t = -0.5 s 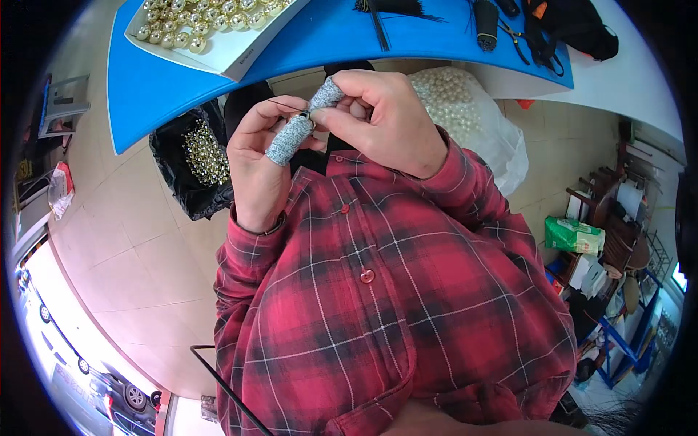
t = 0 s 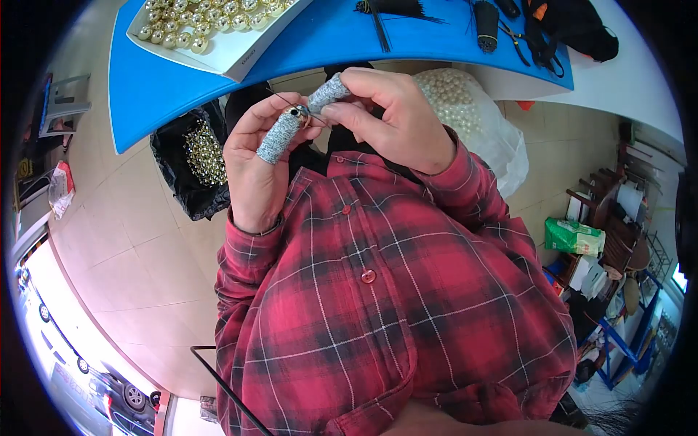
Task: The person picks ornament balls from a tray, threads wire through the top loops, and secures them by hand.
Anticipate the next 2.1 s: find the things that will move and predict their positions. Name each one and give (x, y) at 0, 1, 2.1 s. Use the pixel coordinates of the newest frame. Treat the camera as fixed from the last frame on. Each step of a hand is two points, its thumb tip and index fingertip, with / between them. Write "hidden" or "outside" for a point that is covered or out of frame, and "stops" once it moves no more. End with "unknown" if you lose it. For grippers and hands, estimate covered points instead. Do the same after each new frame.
gold ornament ball: (299, 116) (305, 129) (316, 132)
thin black wire: (302, 109) (311, 120) (308, 117)
left hand: (292, 122)/(292, 99) (295, 122)/(289, 101) (305, 128)/(302, 106)
right hand: (331, 118)/(335, 112) (328, 110)/(331, 107) (318, 112)/(328, 109)

